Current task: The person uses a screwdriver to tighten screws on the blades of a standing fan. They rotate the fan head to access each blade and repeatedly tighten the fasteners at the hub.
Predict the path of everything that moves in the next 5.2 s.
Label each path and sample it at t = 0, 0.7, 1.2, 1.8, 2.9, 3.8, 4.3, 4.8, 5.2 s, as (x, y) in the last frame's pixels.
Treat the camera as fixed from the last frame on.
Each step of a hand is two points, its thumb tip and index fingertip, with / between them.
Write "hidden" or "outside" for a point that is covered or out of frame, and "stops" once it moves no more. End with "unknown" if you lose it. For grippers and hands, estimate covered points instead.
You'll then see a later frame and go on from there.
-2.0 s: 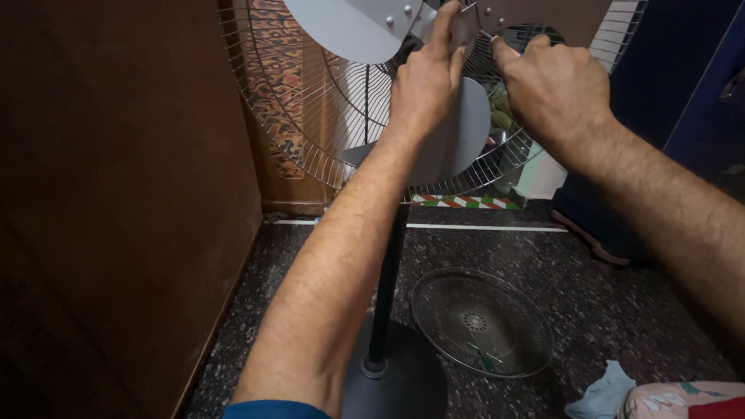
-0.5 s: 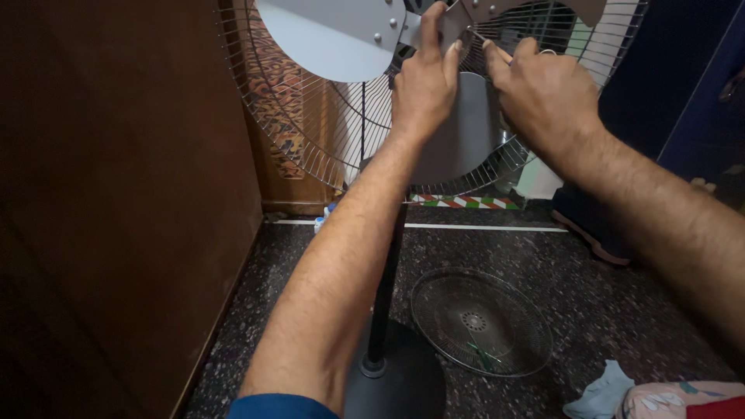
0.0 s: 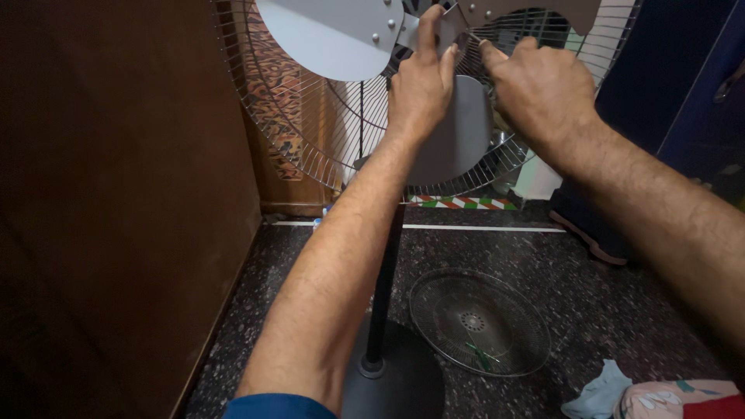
blue-handled screwdriver: (494, 50) (501, 55) (493, 48) (502, 78) outside outside outside outside outside
left hand: (452, 48)/(436, 9) (451, 52)/(438, 10) (451, 53)/(439, 10) (433, 71)/(434, 5) (442, 67)/(419, 3) stops
right hand: (503, 88)/(488, 41) (511, 77)/(489, 40) (510, 84)/(489, 40) (508, 107)/(500, 71) (471, 0)/outside (464, 0)/(480, 1) (465, 0)/outside (471, 1)/outside outside

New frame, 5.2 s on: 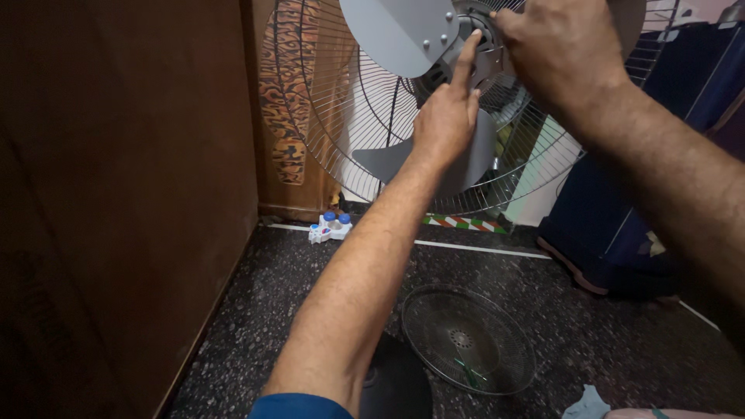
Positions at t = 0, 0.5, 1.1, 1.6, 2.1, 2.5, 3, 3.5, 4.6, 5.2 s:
blue-handled screwdriver: (496, 15) (499, 14) (493, 20) (533, 28) (400, 158) (348, 117) (356, 80) (356, 51) (376, 54) (388, 55)
grey three-blade fan rotor: (473, 57) (472, 56) (468, 57) (460, 69) (455, 67) (455, 65) (445, 58) stops
left hand: (478, 94)/(468, 34) (475, 95)/(467, 33) (472, 95)/(465, 35) (461, 111)/(446, 55) (392, 130)/(407, 134) (342, 128)/(360, 134) (357, 78)/(348, 104) (351, 47)/(348, 44) (378, 52)/(378, 45) (387, 63)/(381, 62)
right hand: (518, 34)/(518, 23) (514, 26)/(504, 17) (515, 30)/(503, 18) (525, 47)/(542, 3) (452, 130)/(454, 119) (457, 88)/(428, 59) (454, 74)/(427, 57) (445, 78)/(424, 57) (449, 79)/(424, 58) (448, 72)/(423, 54)

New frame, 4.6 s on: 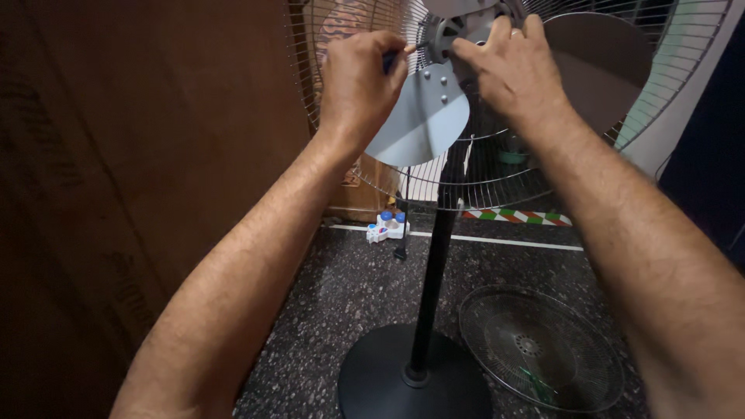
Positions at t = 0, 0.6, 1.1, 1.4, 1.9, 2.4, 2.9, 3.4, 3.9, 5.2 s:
blue-handled screwdriver: (403, 52) (414, 52) (421, 41) (426, 43) (427, 45) (417, 46) (425, 47) (417, 45) (422, 49) (422, 54)
left hand: (404, 50)/(404, 43) (414, 59)/(408, 60) (407, 59)/(413, 55) (408, 60)/(412, 58) (405, 61)/(405, 67) (400, 57)/(398, 63) (401, 62)/(402, 68) (399, 60)/(397, 67) stops

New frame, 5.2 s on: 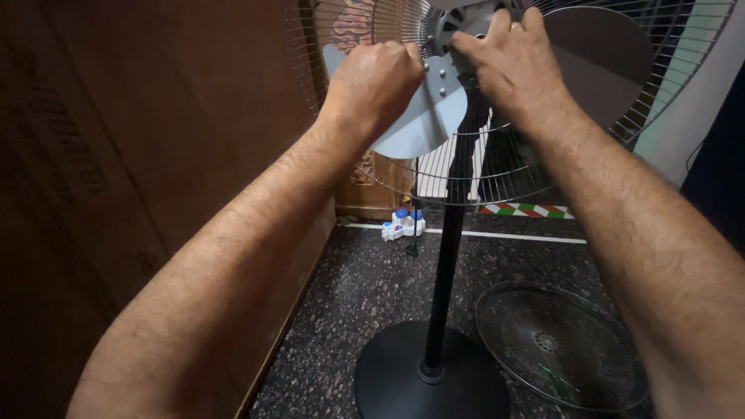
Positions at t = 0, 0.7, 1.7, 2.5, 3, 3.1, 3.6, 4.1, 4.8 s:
blue-handled screwdriver: (420, 51) (395, 71) (471, 133) (518, 145) (514, 131) (514, 131) (507, 122) (516, 122) (513, 120)
grey three-blade fan rotor: (478, 37) (484, 43) (484, 45) (486, 46) (488, 47) (489, 50) (500, 49) (503, 53) (503, 55)
left hand: (399, 62)/(397, 62) (387, 88)/(380, 72) (450, 165)/(428, 102) (432, 105)/(426, 37) (486, 100)/(453, 38) (482, 101)/(453, 37) (444, 128)/(464, 23) (445, 129)/(467, 40) (454, 130)/(466, 42)
right hand: (487, 53)/(456, 36) (493, 50)/(458, 27) (456, 144)/(450, 164) (521, 157)/(531, 138) (522, 150)/(526, 134) (520, 148)/(525, 132) (528, 154)/(516, 114) (527, 153)/(516, 112) (520, 147)/(514, 111)

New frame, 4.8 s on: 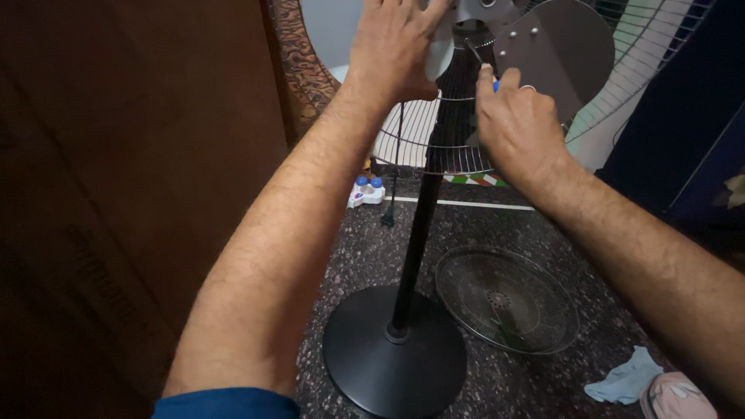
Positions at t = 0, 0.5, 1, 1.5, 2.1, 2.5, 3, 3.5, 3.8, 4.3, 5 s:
blue-handled screwdriver: (490, 76) (487, 77) (487, 76) (487, 75) (490, 71) (491, 73) (491, 69) (488, 69) (491, 62) stops
right hand: (496, 105)/(492, 66) (491, 103)/(487, 63) (491, 107)/(489, 62) (492, 109)/(488, 63) (492, 98)/(485, 58) (497, 93)/(487, 59) (498, 93)/(488, 57) (493, 94)/(484, 56) (496, 86)/(486, 57) (501, 78)/(487, 56) (496, 71)/(497, 57)

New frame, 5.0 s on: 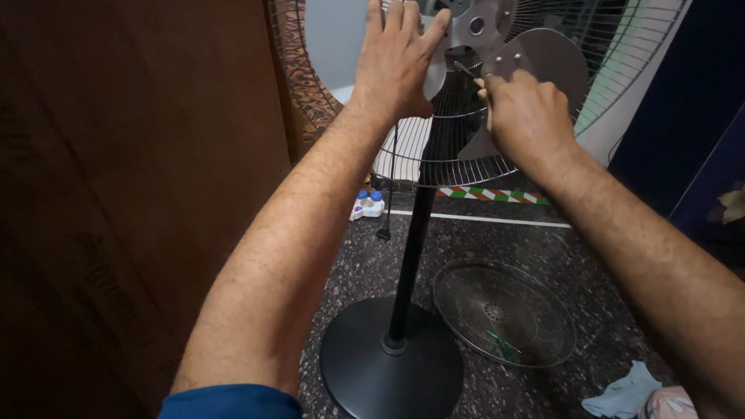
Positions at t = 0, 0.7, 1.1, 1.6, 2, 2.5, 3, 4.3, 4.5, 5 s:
blue-handled screwdriver: (482, 85) (483, 102) (469, 101) (420, 76) (393, 58) (386, 48) (383, 28) (381, 27) (385, 31) (392, 30)
grey three-blade fan rotor: (476, 26) (475, 23) (475, 20) (475, 20) (475, 20) (475, 20) (475, 16) (464, 16) stops
left hand: (419, 107)/(444, 6) (428, 119)/(438, 0) (448, 129)/(437, 96) (402, 111)/(408, 110) (375, 87)/(380, 82) (366, 71)/(366, 57) (368, 58)/(368, 38) (381, 40)/(376, 19) (388, 48)/(381, 30) (394, 49)/(383, 33)
right hand: (487, 93)/(489, 80) (492, 113)/(483, 123) (468, 96)/(466, 106) (488, 268)/(496, 281) unknown

